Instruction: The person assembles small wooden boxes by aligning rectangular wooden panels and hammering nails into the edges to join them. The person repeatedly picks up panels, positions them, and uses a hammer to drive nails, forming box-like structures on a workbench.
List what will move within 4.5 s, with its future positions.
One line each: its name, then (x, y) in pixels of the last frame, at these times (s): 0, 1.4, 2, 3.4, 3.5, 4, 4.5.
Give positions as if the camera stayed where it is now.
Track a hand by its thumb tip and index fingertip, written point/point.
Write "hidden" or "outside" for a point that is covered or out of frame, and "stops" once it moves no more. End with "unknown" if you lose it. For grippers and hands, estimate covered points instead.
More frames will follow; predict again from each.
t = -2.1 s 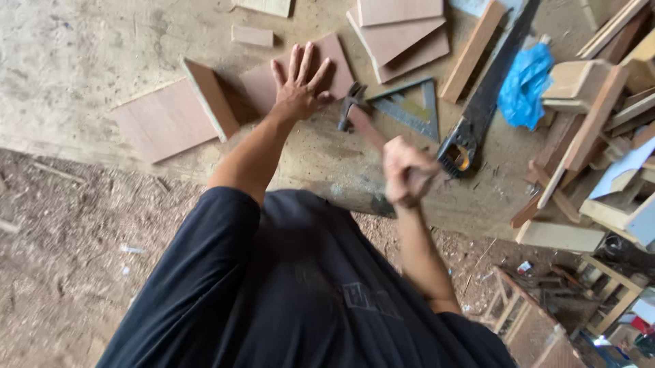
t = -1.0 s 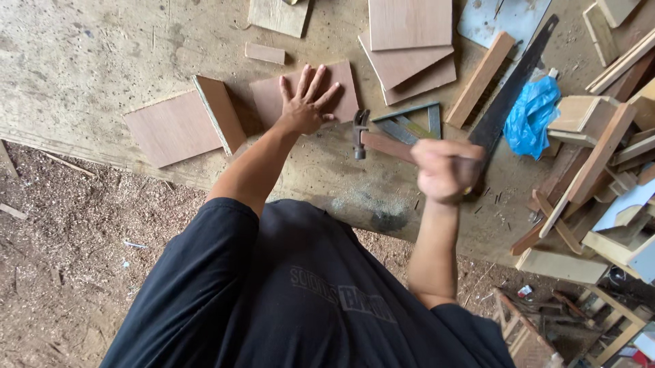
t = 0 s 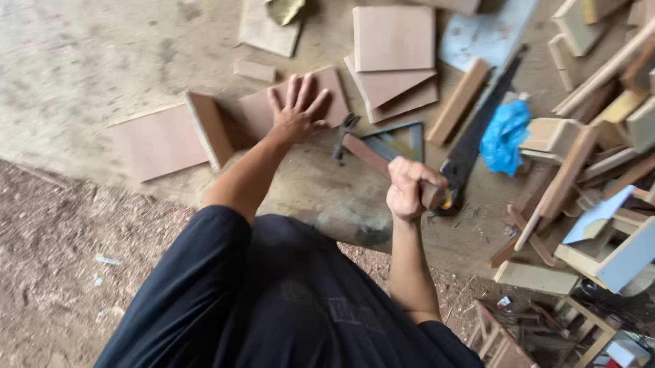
claw hammer with wooden handle: (375, 160) (387, 162) (393, 199) (381, 144) (379, 139) (366, 170) (389, 180)
rectangular plywood panel: (294, 105) (307, 97) (303, 73) (301, 88) (300, 76) (308, 81) (322, 70)
left hand: (334, 125)/(333, 92) (358, 74)/(358, 32) (353, 53)/(346, 25) (356, 56)/(357, 17) (355, 56)/(355, 17) (359, 54)/(353, 31) (382, 66)/(383, 20)
right hand: (400, 176)/(407, 192) (377, 184)/(381, 205) (404, 245)/(402, 264) (383, 174)/(383, 193) (363, 192)/(367, 209) (343, 232)/(347, 247) (417, 222)/(409, 241)

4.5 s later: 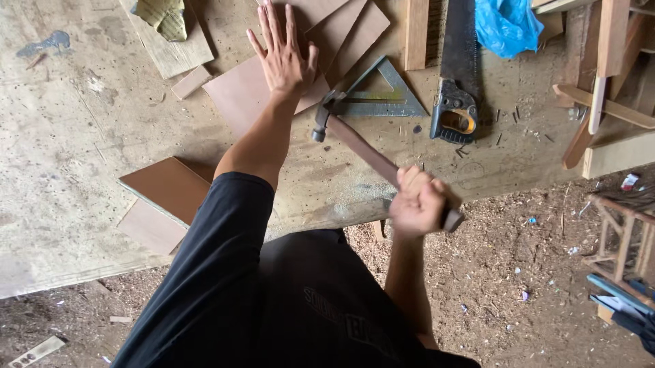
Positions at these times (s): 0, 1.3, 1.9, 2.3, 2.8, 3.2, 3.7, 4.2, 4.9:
claw hammer with wooden handle: (372, 157) (364, 153) (389, 140) (343, 167) (319, 172) (316, 171) (347, 152) (379, 132) (359, 128)
rectangular plywood panel: (262, 88) (264, 89) (269, 85) (264, 86) (274, 79) (281, 73) (267, 63) (314, 127) (280, 203)
small wooden block: (190, 83) (190, 83) (190, 83) (190, 83) (210, 89) (195, 64) stops
left hand: (313, 46)/(284, 4) (312, 43)/(286, 15) (317, 43)/(290, 13) (318, 44)/(295, 13) (338, 58)/(315, 16) (347, 61)/(324, 16) (318, 33)/(301, 7) (310, 93)/(287, 104) (240, 188)/(234, 198)
right hand: (423, 184)/(424, 205) (408, 192)/(399, 201) (424, 178)/(418, 156) (347, 214)/(351, 219) (307, 223)/(309, 233) (299, 217)/(300, 228) (352, 196)/(356, 205) (378, 173)/(381, 178) (410, 154)/(396, 137)

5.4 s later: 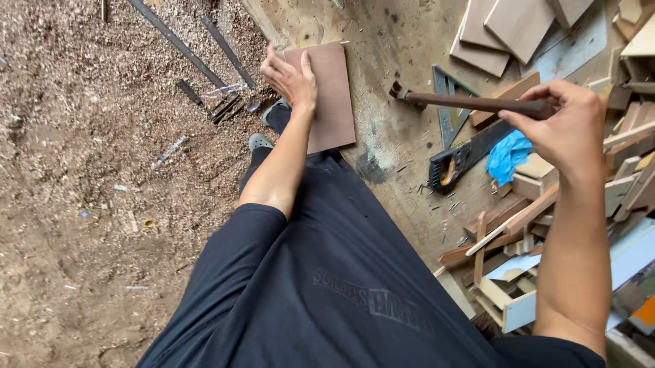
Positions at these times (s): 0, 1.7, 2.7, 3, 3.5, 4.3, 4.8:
claw hammer with wooden handle: (466, 102) outside (430, 68) (431, 44) (432, 70) (548, 79) (469, 104)
rectangular plywood panel: (320, 98) (340, 119) (350, 122) (349, 119) (346, 119) (349, 120) (346, 108)
left hand: (305, 51)/(273, 45) (339, 95)/(334, 83) (294, 81)/(271, 97) (291, 89)/(272, 100) (292, 88)/(268, 97) (293, 79)/(268, 91) (292, 60)/(264, 78)
right hand: (506, 112)/(523, 103) outside (486, 121)/(486, 123) (435, 121)/(448, 126) (401, 148)/(421, 159) outside/(651, 124) (490, 157)/(478, 152)

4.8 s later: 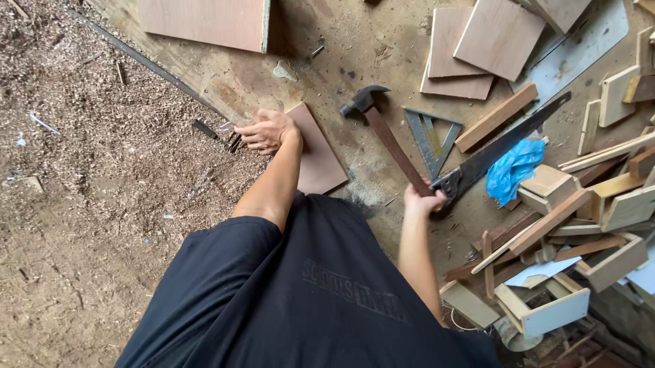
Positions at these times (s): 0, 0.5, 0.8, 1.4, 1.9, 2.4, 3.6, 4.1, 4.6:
claw hammer with wooden handle: (392, 145) (381, 122) stops
rectangular plywood panel: (310, 151) (307, 124) (299, 127) (312, 124) (475, 125) (432, 76) outside outside (377, 11)
L-shaped assembly of two plywood panels: (213, 20) (213, 20) (213, 20) (213, 20) (272, 6) outside (288, 21) (286, 14) (284, 5)
left hand: (257, 114)/(233, 131) (286, 127)/(269, 137) (283, 127)/(277, 137) (326, 95)/(315, 81) (328, 52)/(311, 5) outside outside unknown
right hand: (447, 184)/(436, 181) (336, 145)/(351, 133) (311, 137)/(323, 126) (357, 145)/(354, 126) (443, 158)/(447, 146) (402, 115)/(407, 101) outside outside (337, 34)/(344, 30)

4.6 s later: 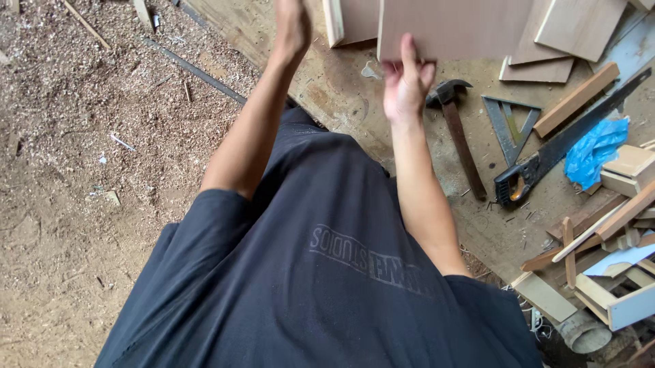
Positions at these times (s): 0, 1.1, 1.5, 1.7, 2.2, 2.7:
claw hammer with wooden handle: (460, 137) (450, 152) (465, 159) (477, 169) (458, 155) (457, 157)
rectangular plywood panel: (452, 20) (378, 102) stops
small steel nail: hidden hidden hidden hidden (410, 99) (430, 104)
left hand: (297, 2)/(305, 13) (342, 64)/(342, 59) (341, 59)/(342, 60) (352, 59)/(352, 60) (400, 104)/(400, 97) (415, 112)/(417, 107)
right hand: (405, 46)/(411, 40) (429, 164)/(446, 155) (445, 176)/(459, 174) (455, 183)/(469, 184) (433, 174)/(442, 175) (429, 174)/(437, 176)

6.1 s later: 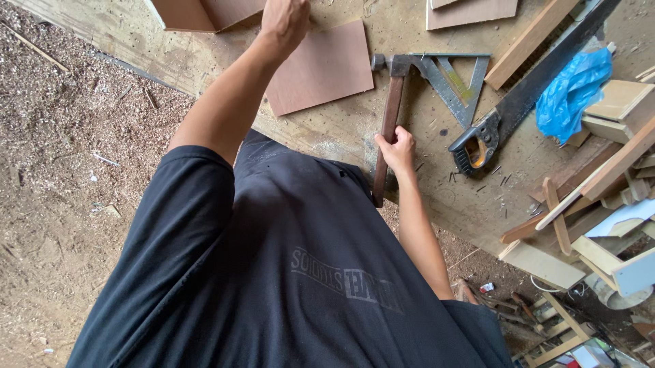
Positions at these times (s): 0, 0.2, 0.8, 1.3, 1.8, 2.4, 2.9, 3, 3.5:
claw hammer with wooden handle: (390, 118) (391, 114) (389, 103) (384, 97) (383, 97) (376, 91) (379, 95) stops
left hand: (300, 12)/(303, 7) (284, 8)/(282, 14) (261, 105)/(262, 99) (257, 111)/(259, 107) (250, 105)/(252, 104) (243, 102)/(241, 96) stops
right hand: (378, 136)/(386, 139) (379, 133)/(388, 137) (375, 118)/(388, 127) (372, 108)/(385, 116) (371, 106)/(383, 114) (361, 105)/(377, 112) (367, 105)/(377, 115) stops

